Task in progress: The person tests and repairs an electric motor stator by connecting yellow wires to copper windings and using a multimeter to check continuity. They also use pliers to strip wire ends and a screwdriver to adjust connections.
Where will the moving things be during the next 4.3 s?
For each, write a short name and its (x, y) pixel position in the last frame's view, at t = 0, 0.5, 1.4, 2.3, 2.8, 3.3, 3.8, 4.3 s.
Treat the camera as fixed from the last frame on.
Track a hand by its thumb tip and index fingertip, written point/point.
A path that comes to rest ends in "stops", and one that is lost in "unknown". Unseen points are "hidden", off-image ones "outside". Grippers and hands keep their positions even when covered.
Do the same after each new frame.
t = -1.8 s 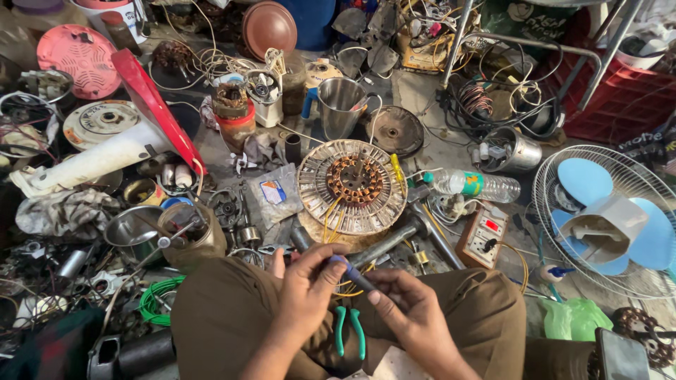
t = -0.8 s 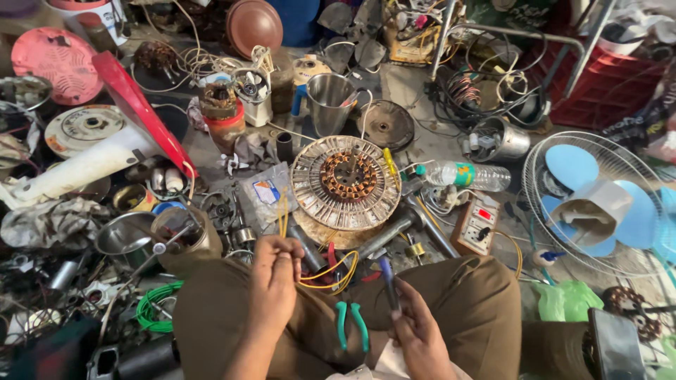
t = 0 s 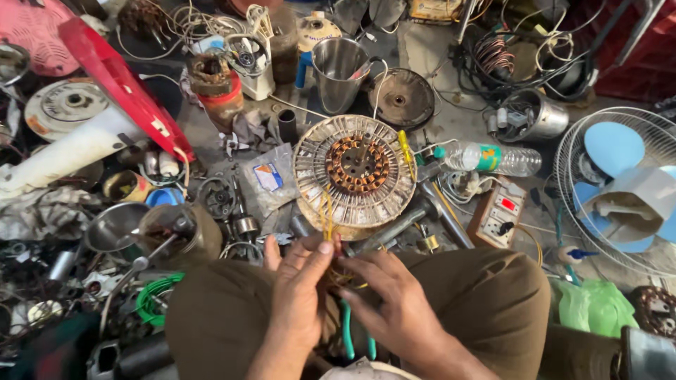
yellow test wire: (326, 234) (329, 226) (276, 130) (279, 151) (283, 154) (303, 168) (305, 176) (301, 174)
yellow test wire: (332, 236) (352, 239) (449, 167) (445, 205) stops
left hand: (322, 247)/(328, 245) (331, 238)/(338, 239) (285, 126)/(282, 124) (286, 148)/(282, 144) (288, 153)/(285, 149) (310, 168)/(305, 163) (311, 178)/(306, 174) (307, 176)/(303, 171)
right hand: (348, 296)/(349, 266) (348, 257)/(351, 257) (456, 169)/(448, 169) (440, 209)/(441, 219) stops

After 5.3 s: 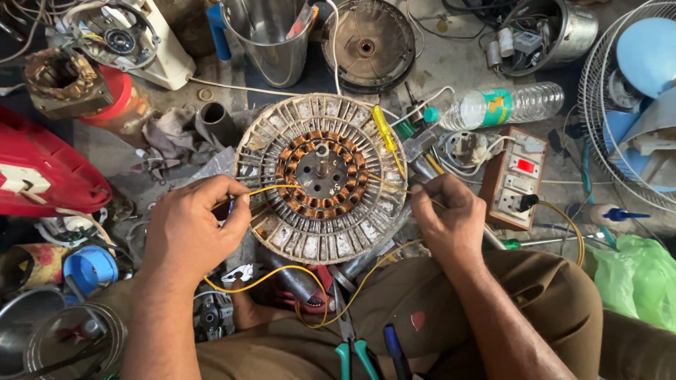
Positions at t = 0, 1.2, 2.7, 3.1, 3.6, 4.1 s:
yellow test wire: (239, 197) (235, 170) (234, 175) (234, 176) (231, 176) (220, 170)
yellow test wire: (416, 194) (427, 190) (428, 199) (428, 191) (417, 179) (424, 178)
left hand: (246, 197)/(241, 189) (242, 170)/(234, 165) (241, 175)/(234, 170) (240, 175)/(234, 169) (236, 176)/(230, 170) (225, 171)/(220, 172)
right hand: (417, 190)/(424, 200) (427, 187)/(434, 196) (429, 193)/(435, 202) (427, 186)/(434, 195) (415, 179)/(424, 181) (431, 178)/(428, 179)

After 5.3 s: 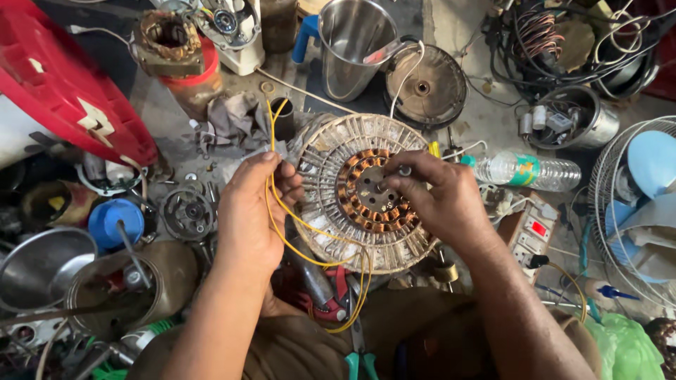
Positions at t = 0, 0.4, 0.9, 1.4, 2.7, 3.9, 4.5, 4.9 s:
yellow test wire: (269, 185) (266, 187) (296, 186) (289, 183) (285, 193) (278, 198) (280, 197) (274, 196)
yellow test wire: (276, 188) (273, 190) (299, 185) (292, 183) (288, 194) (281, 198) stops
yellow-handled screwdriver: (434, 151) (434, 151) (434, 151) (501, 164) (430, 174) (429, 185) (425, 185) (420, 157)
left hand: (266, 158)/(273, 159) (265, 159)/(273, 159) (292, 168)/(298, 167) (289, 174)/(292, 173) (284, 183)/(292, 185) (276, 184)/(283, 186) (278, 185)/(286, 186) (272, 184)/(278, 184)
right hand: (390, 180)/(390, 165) (391, 186)/(387, 172) (436, 197)/(452, 171) (468, 164)/(461, 164) (390, 174)/(397, 174) (388, 180)/(394, 177) (385, 181)/(392, 178) (410, 192)/(417, 192)

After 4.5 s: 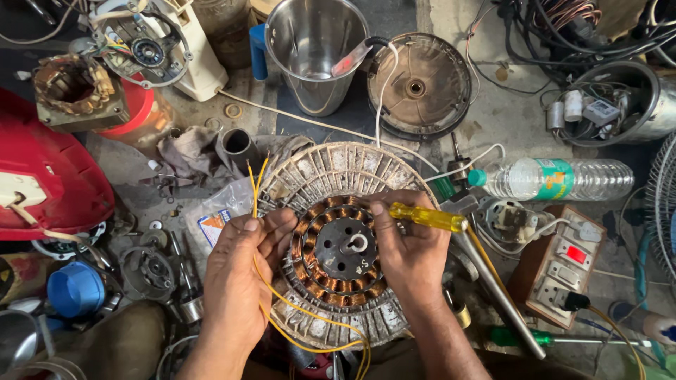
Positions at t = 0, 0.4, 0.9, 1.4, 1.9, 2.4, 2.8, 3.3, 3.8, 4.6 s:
yellow test wire: (255, 237) (248, 237) (277, 272) (253, 217) (260, 222) (267, 229) (267, 227) (270, 226) (270, 226) (264, 224)
yellow test wire: (258, 237) (251, 237) (283, 275) (508, 179) (478, 193) (477, 207) (480, 209) (481, 209) (478, 209) (475, 212)
yellow-handled screwdriver: (420, 215) (419, 171) (393, 184) stops
left hand: (251, 224)/(261, 224) (244, 224)/(251, 223) (276, 292)/(282, 289) (260, 218)/(256, 210) (264, 222)/(259, 219) (271, 232)/(266, 228) (270, 229)/(262, 227) (273, 230)/(267, 227) (272, 230)/(264, 229) (266, 229)/(259, 225)
right hand: (375, 208)/(383, 205) (411, 212)/(421, 210) (290, 339)/(294, 318) (511, 187)/(520, 153) (481, 198)/(481, 195) (469, 210)/(471, 205) (470, 209)/(472, 205) (471, 210)/(473, 204) (467, 212)/(470, 205) (464, 213)/(468, 207)

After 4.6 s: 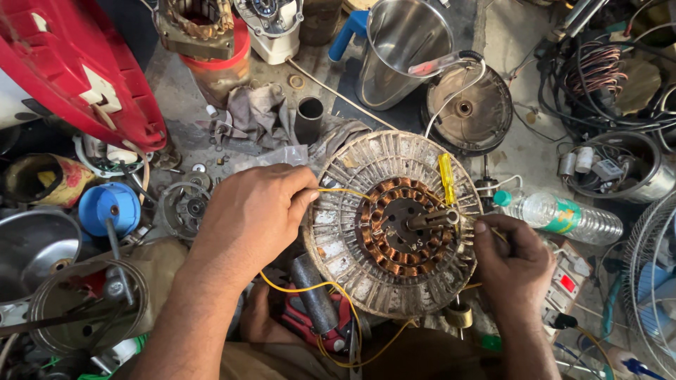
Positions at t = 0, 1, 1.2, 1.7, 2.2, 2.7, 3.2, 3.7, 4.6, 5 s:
yellow test wire: (314, 191) (334, 230) (333, 229) (334, 229) (318, 201) (313, 196) (316, 201) (316, 198) (315, 197) (322, 199)
left hand: (316, 196)/(307, 191) (334, 235)/(327, 229) (335, 232)/(324, 229) (335, 233)/(327, 229) (322, 205)/(313, 202) (315, 201)/(306, 196) (320, 206)/(312, 203) (316, 203)/(308, 200) (317, 202)/(307, 198) (322, 203)/(313, 198)

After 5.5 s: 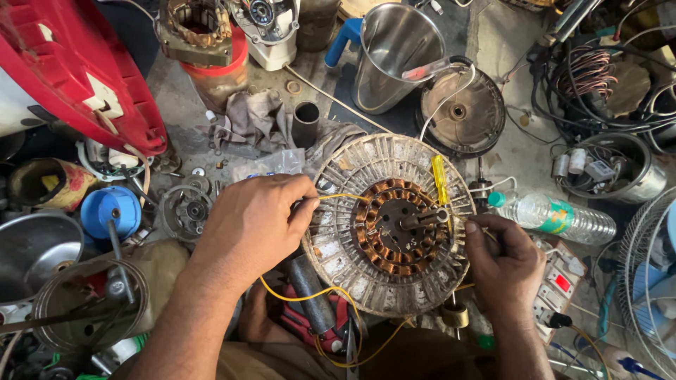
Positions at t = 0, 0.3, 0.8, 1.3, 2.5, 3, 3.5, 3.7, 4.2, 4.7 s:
yellow test wire: (314, 198) (313, 199) (314, 198) (314, 198) (318, 202) (316, 214) (316, 204) (314, 200) stops

